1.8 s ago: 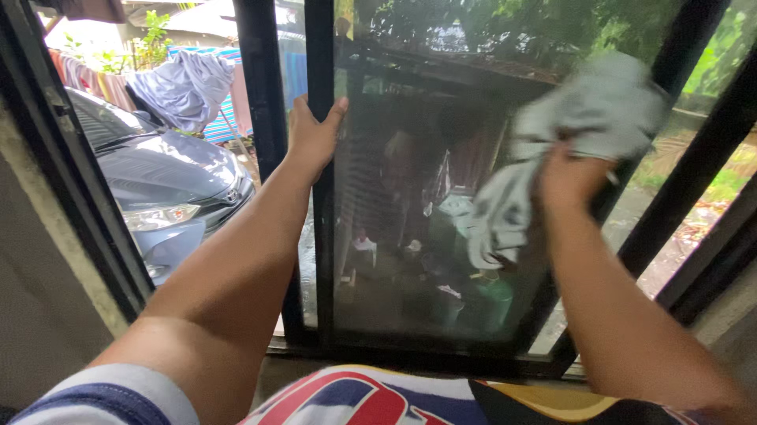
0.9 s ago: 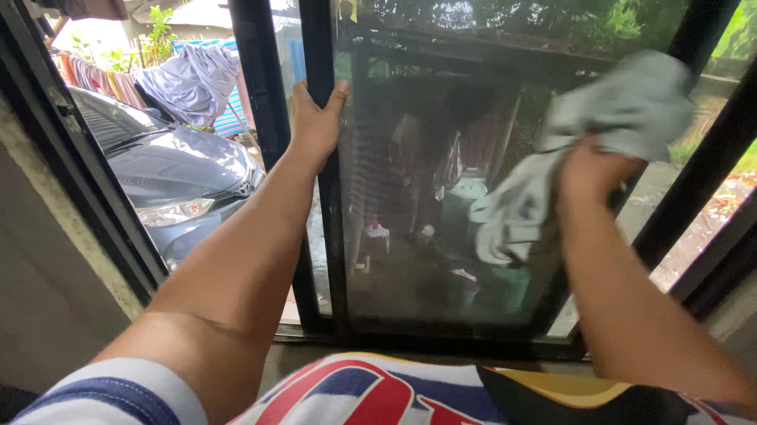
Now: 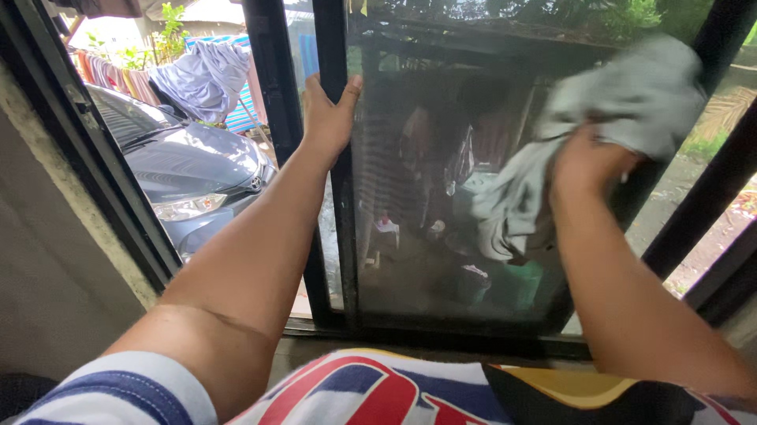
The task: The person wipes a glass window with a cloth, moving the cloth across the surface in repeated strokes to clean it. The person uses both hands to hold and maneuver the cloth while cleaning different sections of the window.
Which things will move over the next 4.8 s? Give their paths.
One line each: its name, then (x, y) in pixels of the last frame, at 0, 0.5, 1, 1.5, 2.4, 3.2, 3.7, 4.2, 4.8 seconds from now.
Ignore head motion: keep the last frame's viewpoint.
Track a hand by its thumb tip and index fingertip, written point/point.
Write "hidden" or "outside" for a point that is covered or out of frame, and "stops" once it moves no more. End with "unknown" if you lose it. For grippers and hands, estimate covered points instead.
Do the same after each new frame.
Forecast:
light grey cloth: (597, 124) (481, 120) (564, 111) (486, 107) (566, 115) (517, 121) (528, 127) (432, 215) (450, 269)
left hand: (361, 80)/(316, 72) (360, 80)/(328, 73) (362, 81)/(326, 72) (363, 77)/(321, 69) (363, 77)/(325, 70) (359, 118)/(328, 96) (360, 134)/(329, 125) (375, 140)/(344, 130) (377, 240)/(356, 228)
right hand: (578, 126)/(617, 120) (462, 150)/(481, 115) (529, 130)/(568, 114) (477, 142)/(528, 103) (554, 131)/(594, 102) (498, 152)/(544, 127) (497, 151)/(560, 138) (400, 241)/(395, 210) (417, 295)/(413, 280)

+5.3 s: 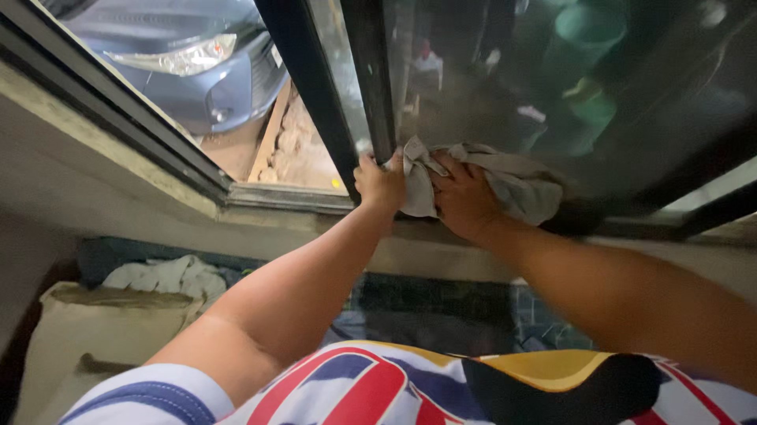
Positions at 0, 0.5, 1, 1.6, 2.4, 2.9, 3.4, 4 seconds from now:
light grey cloth: (473, 177) (477, 206) (503, 107) (544, 35) (543, 178) outside (728, 130) outside
left hand: (401, 158)/(373, 158) (410, 194)/(402, 200) (453, 86)/(472, 100) (462, 16)/(456, 36) (484, 166)/(493, 175) outside/(751, 28) (637, 58)/(618, 77) (646, 41)/(606, 59)
right hand: (439, 209)/(432, 190) (445, 231)/(444, 228) (478, 140)/(484, 93) (482, 77)/(491, 37) (507, 200)/(503, 185) outside outside outside

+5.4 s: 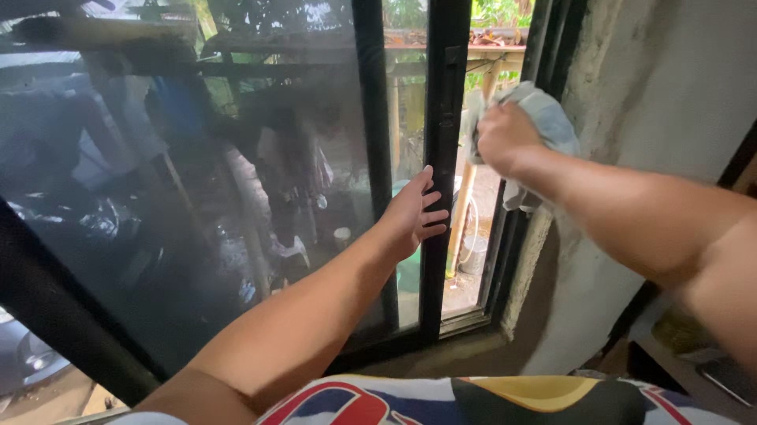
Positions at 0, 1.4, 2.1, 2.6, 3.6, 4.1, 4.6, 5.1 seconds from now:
light grey cloth: (530, 128) (466, 177) (406, 194) (230, 200) (365, 148) (378, 274) (342, 246) (354, 297)
black-framed sliding glass window panel: (248, 177) (248, 177) (248, 177) (227, 198) (193, 233) (186, 246) stops
left hand: (429, 169)/(427, 182) (358, 178)/(379, 190) (239, 182)/(270, 189) (101, 196)/(66, 196) (171, 198)/(173, 211) (197, 196)/(181, 203) (240, 196)/(235, 208) (269, 235)/(258, 252)
right hand: (482, 137)/(488, 142) (481, 159)/(497, 152) (361, 182)/(373, 165) (214, 245)/(193, 237) (347, 180)/(354, 133) (381, 235)/(407, 215) (353, 217)/(377, 207) (354, 267)/(373, 263)

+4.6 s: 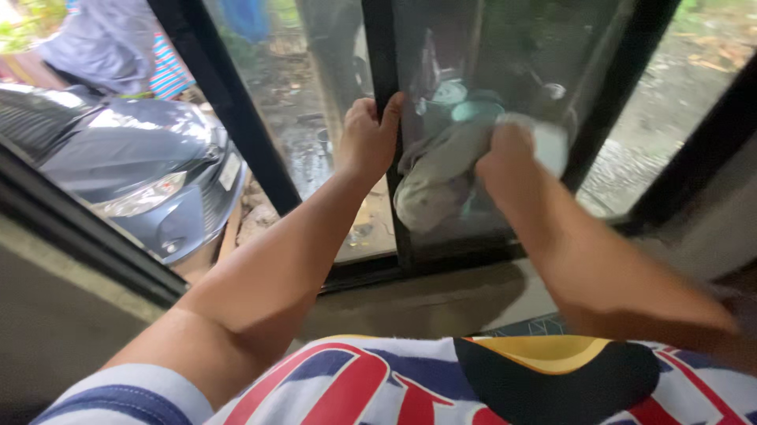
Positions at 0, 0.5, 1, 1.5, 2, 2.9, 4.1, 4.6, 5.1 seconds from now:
light grey cloth: (467, 159) (471, 211) (527, 203) (478, 195) (473, 197) (386, 79) (402, 46) (580, 35) (429, 18)
left hand: (400, 99)/(379, 114) (407, 144)/(384, 163) (353, 162)/(336, 205) (334, 168)/(335, 225) (336, 148)/(378, 170) (325, 101)/(359, 90) (351, 109)/(341, 98) (350, 68)/(328, 100) (352, 61)/(336, 98)
right hand: (486, 128)/(508, 117) (477, 181)/(491, 179) (510, 163)/(519, 167) (498, 144)/(502, 150) (488, 150)/(486, 157) (397, 134)/(391, 122) (425, 112)/(418, 103) (545, 11)/(590, 8) (382, 74)/(425, 28)

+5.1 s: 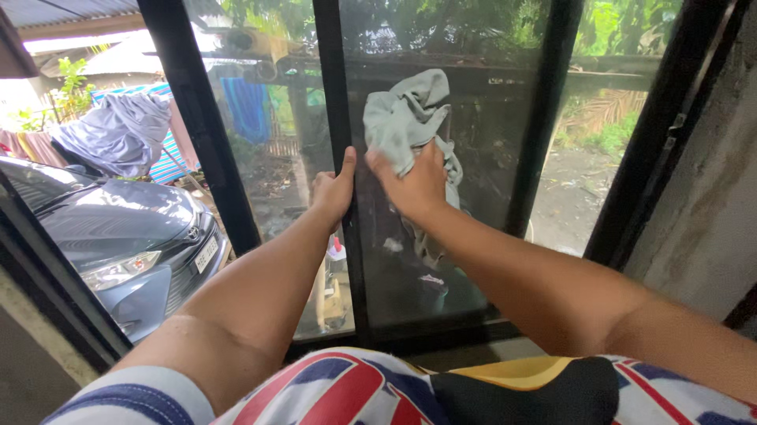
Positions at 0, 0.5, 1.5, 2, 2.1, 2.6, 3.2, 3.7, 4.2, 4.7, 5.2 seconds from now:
light grey cloth: (412, 128) (418, 133) (423, 142) (407, 160) (406, 156) (413, 134) (397, 202) (386, 104) (378, 122) (389, 244) (413, 98)
left hand: (352, 151)/(337, 178) (395, 135)/(356, 129) (400, 226)/(402, 215) (376, 193)/(407, 211) (375, 183)/(417, 192) (381, 165)/(380, 177) (351, 146)/(332, 145) (314, 138)/(342, 146) (297, 178)/(311, 178) (344, 181)/(330, 178) (353, 174)/(327, 150)
right hand: (374, 161)/(409, 134) (391, 186)/(403, 148) (377, 175)/(400, 122) (385, 209)/(362, 178) (386, 205)/(362, 174) (417, 199)/(393, 149) (380, 254)/(365, 207) (363, 163)/(362, 110) (358, 172)/(353, 131) (384, 288)/(372, 257) (380, 148)/(393, 94)

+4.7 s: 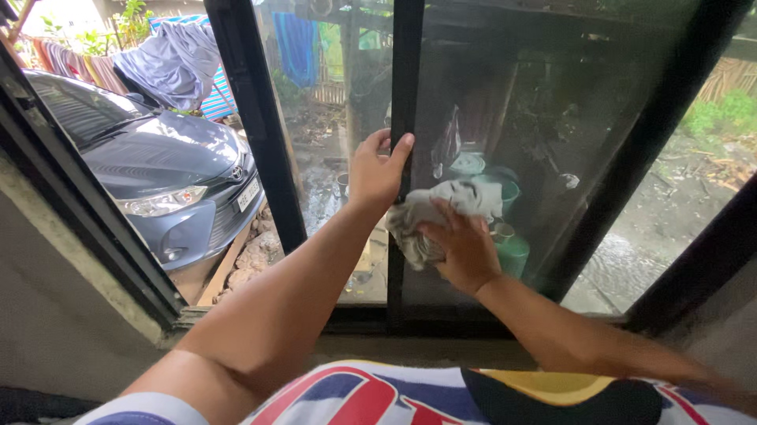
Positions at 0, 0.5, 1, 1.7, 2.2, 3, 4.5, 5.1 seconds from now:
light grey cloth: (444, 215) (510, 39) (657, 87) (634, 111) (501, 91) (526, 127) (526, 107) (504, 109)
left hand: (403, 139)/(386, 134) (417, 131)/(389, 101) (418, 121)/(383, 95) (428, 121)/(389, 95) (423, 122)/(382, 94) (420, 122)/(378, 95) (428, 122)/(389, 98) (424, 123)/(387, 100)
right hand: (431, 262)/(423, 228) (455, 103)/(487, 31) (634, 83)/(712, 83) (607, 115)/(688, 102) (465, 154)/(487, 85) (490, 166)/(528, 115) (497, 150)/(532, 89) (469, 142)/(529, 99)

